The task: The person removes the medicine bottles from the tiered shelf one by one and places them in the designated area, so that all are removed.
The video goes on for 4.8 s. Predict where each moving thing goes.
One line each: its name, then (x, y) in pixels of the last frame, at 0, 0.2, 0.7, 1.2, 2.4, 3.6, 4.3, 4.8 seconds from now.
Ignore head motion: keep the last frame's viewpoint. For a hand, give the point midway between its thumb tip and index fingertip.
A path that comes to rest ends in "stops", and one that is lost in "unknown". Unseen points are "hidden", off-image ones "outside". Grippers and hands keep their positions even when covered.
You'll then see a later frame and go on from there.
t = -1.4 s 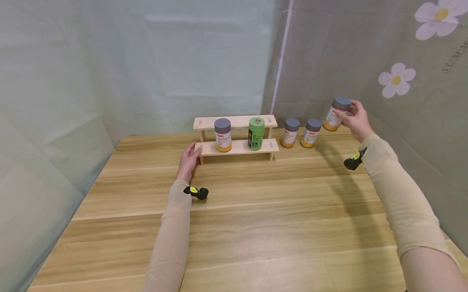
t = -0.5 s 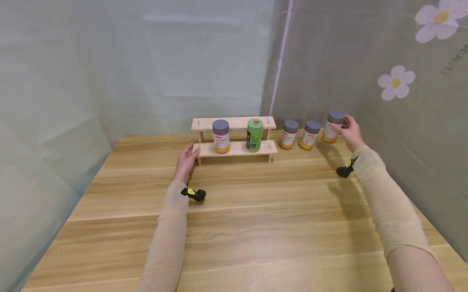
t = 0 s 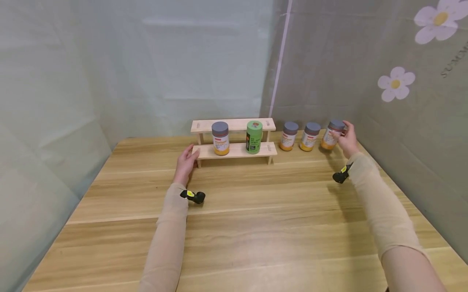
right hand: (331, 125) (330, 127) (328, 128) (327, 128) (325, 109) (296, 117) (286, 121) (276, 125)

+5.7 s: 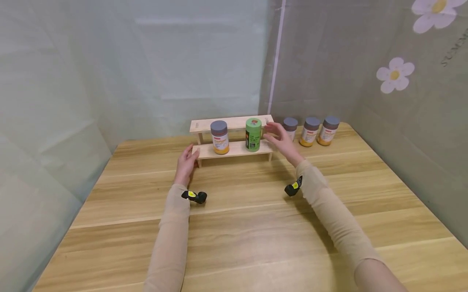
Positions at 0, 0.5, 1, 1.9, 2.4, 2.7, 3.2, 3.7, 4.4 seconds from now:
green bottle: (253, 135) (253, 135) (253, 135) (253, 135) (263, 134) (275, 131) (289, 132) (292, 139) (294, 143)
right hand: (259, 128) (250, 130) (248, 130) (249, 129) (261, 127) (273, 125) (288, 126) (290, 133) (292, 137)

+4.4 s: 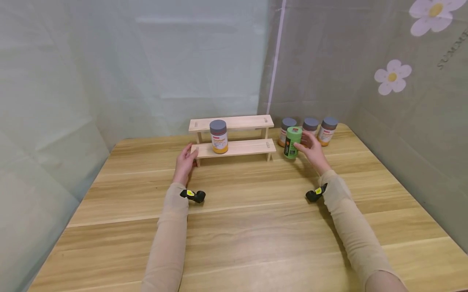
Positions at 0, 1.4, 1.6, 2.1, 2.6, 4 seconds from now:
right hand: (290, 137) (290, 140) (290, 140) (292, 137) (292, 131) (271, 126)

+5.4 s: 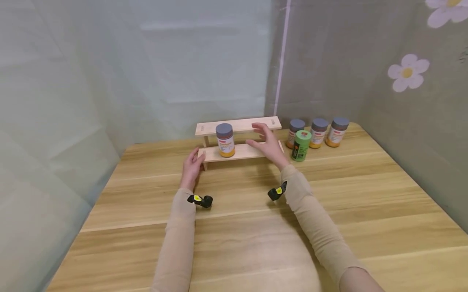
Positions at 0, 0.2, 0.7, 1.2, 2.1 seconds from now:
gray-capped bottle with white and orange label: (225, 140) (225, 140) (225, 140) (226, 140) (239, 139)
right hand: (241, 132) (236, 131) (220, 133) (218, 134) (232, 133)

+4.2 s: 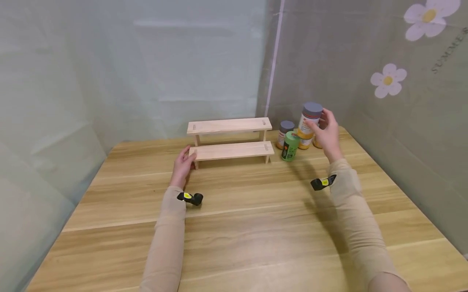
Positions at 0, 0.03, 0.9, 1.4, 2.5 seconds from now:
gray-capped bottle with white and orange label: (309, 119) (310, 119) (315, 136) (314, 145) (313, 147)
right hand: (305, 113) (306, 113) (312, 129) (309, 137) (309, 140)

